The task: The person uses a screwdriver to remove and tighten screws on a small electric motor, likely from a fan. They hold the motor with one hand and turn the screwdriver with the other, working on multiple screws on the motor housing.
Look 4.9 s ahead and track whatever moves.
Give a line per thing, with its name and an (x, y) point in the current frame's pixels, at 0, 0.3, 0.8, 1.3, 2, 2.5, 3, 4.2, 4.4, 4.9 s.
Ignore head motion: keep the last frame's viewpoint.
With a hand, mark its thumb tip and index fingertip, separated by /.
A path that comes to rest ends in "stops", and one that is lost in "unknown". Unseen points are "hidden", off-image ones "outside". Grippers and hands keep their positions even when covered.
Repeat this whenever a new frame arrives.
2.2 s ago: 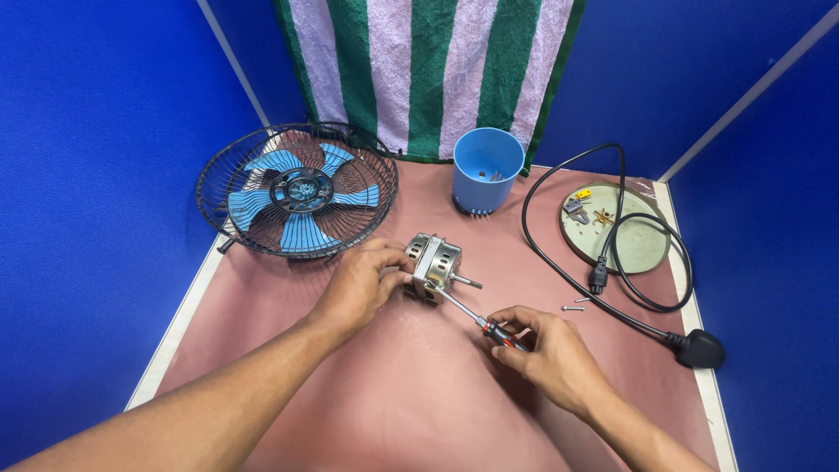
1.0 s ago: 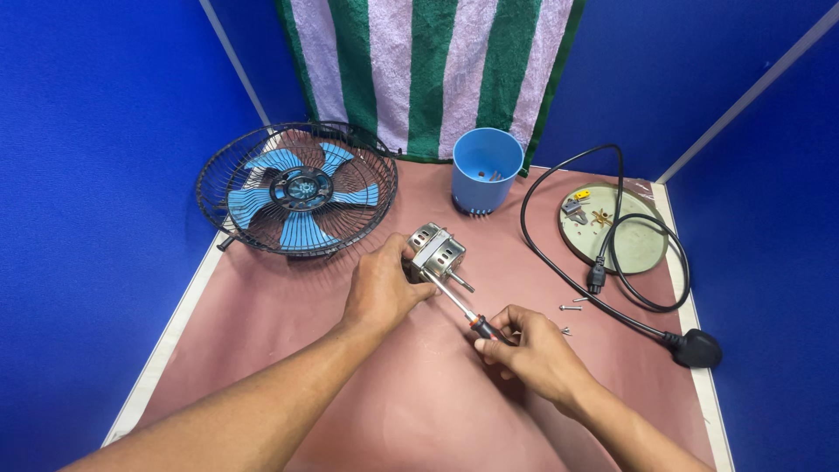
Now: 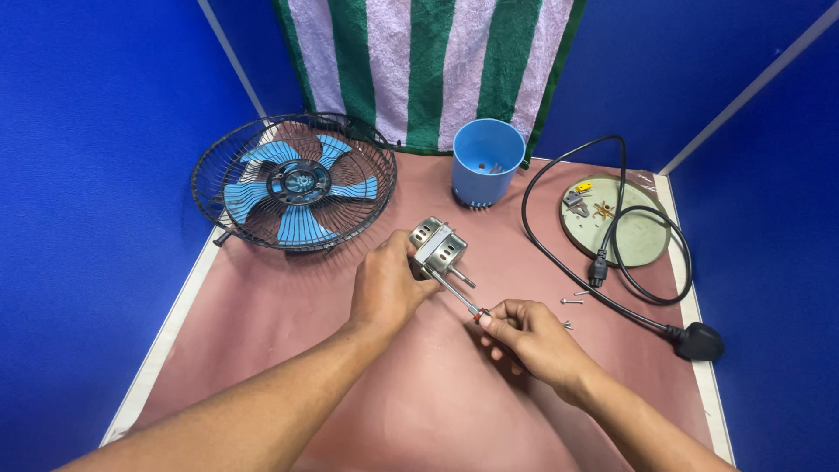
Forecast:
small metal fan motor: (437, 249) (437, 250) (437, 250) (441, 252) (435, 253) (414, 262) stops
red and black handled screwdriver: (480, 315) (480, 317) (479, 316) (482, 319) (497, 299) (470, 293) (462, 294) (448, 298) (444, 302) (453, 298)
left hand: (441, 285)/(412, 253) (437, 282)/(413, 251) (439, 280)/(414, 251) (439, 285)/(416, 250) (442, 276)/(422, 229) (419, 283)/(403, 233) (418, 280)/(401, 233) (415, 281)/(398, 235) stops
right hand: (481, 320)/(483, 337) (482, 315)/(480, 340) (472, 324)/(490, 335) (475, 326)/(490, 336) (502, 315)/(502, 314) (473, 314)/(480, 307) (465, 312)/(471, 310) (449, 307)/(458, 326) (447, 300)/(449, 323) (452, 316)/(470, 322)

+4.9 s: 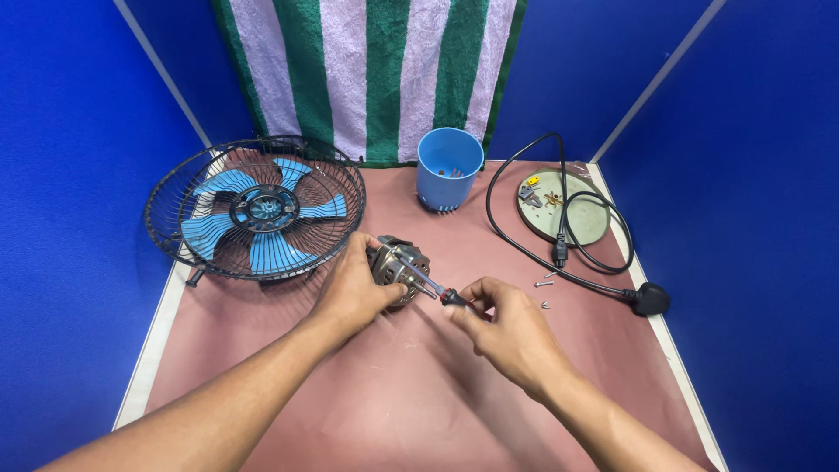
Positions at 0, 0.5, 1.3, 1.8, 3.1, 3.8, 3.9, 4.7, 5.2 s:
small metal fan motor: (399, 269) (398, 268) (397, 269) (398, 267) (399, 267) (424, 277) (437, 286) (449, 295) (450, 302)
red and black handled screwdriver: (448, 296) (445, 297) (443, 297) (441, 299) (444, 299) (518, 325) (524, 323) (541, 292) (514, 274)
long silver screw: (529, 300) (529, 300) (529, 300) (529, 300) (529, 300) (529, 300) (529, 300) (527, 298) (488, 280)
left hand: (403, 290)/(374, 247) (402, 288)/(375, 243) (402, 290)/(376, 243) (400, 291)/(377, 241) (401, 292)/(378, 241) (434, 301)/(404, 257) (444, 309)/(413, 266) (468, 317)/(428, 271) (433, 265)/(432, 274)
right hand: (451, 313)/(467, 316) (453, 308)/(457, 323) (447, 312)/(467, 318) (449, 307)/(453, 323) (444, 303)/(456, 320) (516, 338)/(512, 333) (520, 340)/(519, 336) (528, 306)/(534, 298) (491, 289)/(498, 294)

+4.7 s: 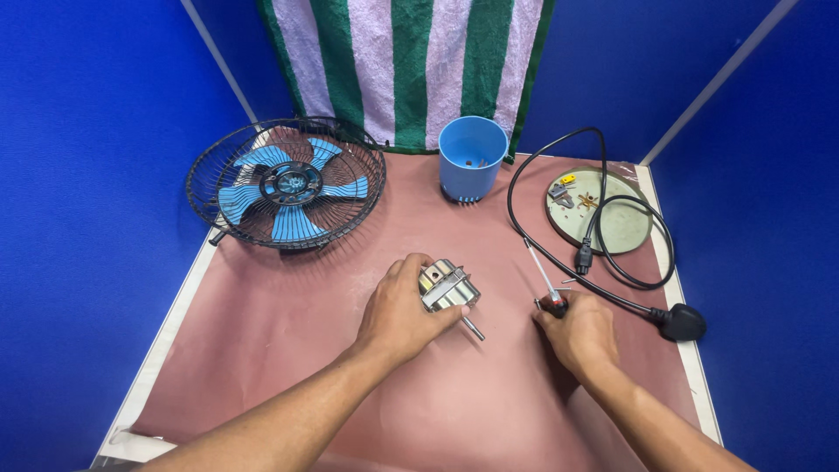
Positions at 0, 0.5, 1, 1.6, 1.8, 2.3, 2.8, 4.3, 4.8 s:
small metal fan motor: (446, 288) (445, 296) (442, 304) stops
red and black handled screwdriver: (554, 299) (521, 276) (497, 275) (510, 278) (508, 279) (512, 279) (510, 276) (502, 273) (494, 269)
long silver screw: (537, 303) (492, 279) (458, 276) (475, 284) (471, 283) (474, 289) (478, 291) hidden hidden
left hand: (461, 313)/(430, 263) (431, 257)/(431, 266) (460, 283)/(450, 273) (464, 284)/(464, 271) (464, 285)/(466, 272) (466, 293)/(467, 279) (471, 290)/(467, 285) (445, 258)/(446, 252) (452, 264)/(449, 264)
right hand: (537, 312)/(547, 304) (494, 289)/(502, 295) (461, 285)/(464, 293) (475, 288)/(478, 296) (480, 280)/(477, 300) (474, 287)/(480, 297) (478, 300)/(479, 291) (483, 290)/(484, 290) (476, 284)/(476, 287)

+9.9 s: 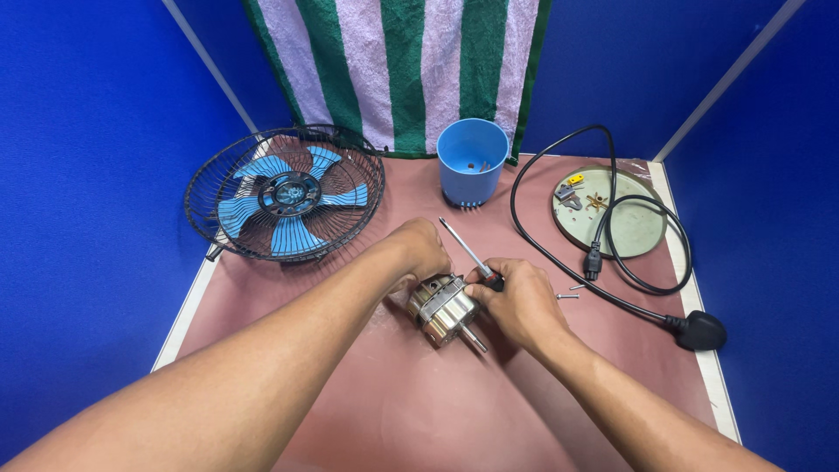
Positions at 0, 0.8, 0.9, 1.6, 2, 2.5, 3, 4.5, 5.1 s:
small metal fan motor: (443, 308) (454, 300) (455, 301) (440, 280) (427, 271) stops
red and black handled screwdriver: (489, 275) (503, 284) (509, 291) (501, 286) (497, 284) stops
left hand: (449, 272)/(443, 271) (469, 316)/(452, 276) (465, 309)/(448, 279) (452, 279)/(432, 250) (436, 266)/(418, 238) (435, 265)/(417, 238) (435, 265)/(418, 237) (439, 266)/(425, 237) (438, 274)/(417, 238)
right hand: (470, 289)/(473, 281) (483, 299)/(480, 284) (503, 311)/(503, 298) (499, 302)/(498, 284) (505, 302)/(501, 279) (497, 301)/(494, 281) (495, 303)/(492, 283) (500, 291)/(507, 301) (502, 294)/(507, 308)

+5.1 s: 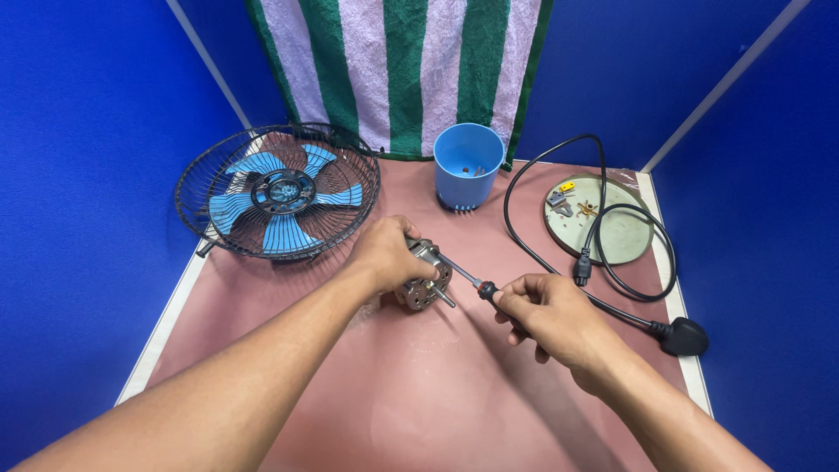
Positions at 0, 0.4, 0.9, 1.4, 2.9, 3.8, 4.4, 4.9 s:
right hand: (497, 299)/(501, 313) (487, 304)/(495, 303) (489, 306)/(497, 307) (490, 307)/(498, 309) (501, 305)/(509, 308) (495, 295)/(506, 291) (485, 287)/(495, 297) (477, 288)/(479, 312)

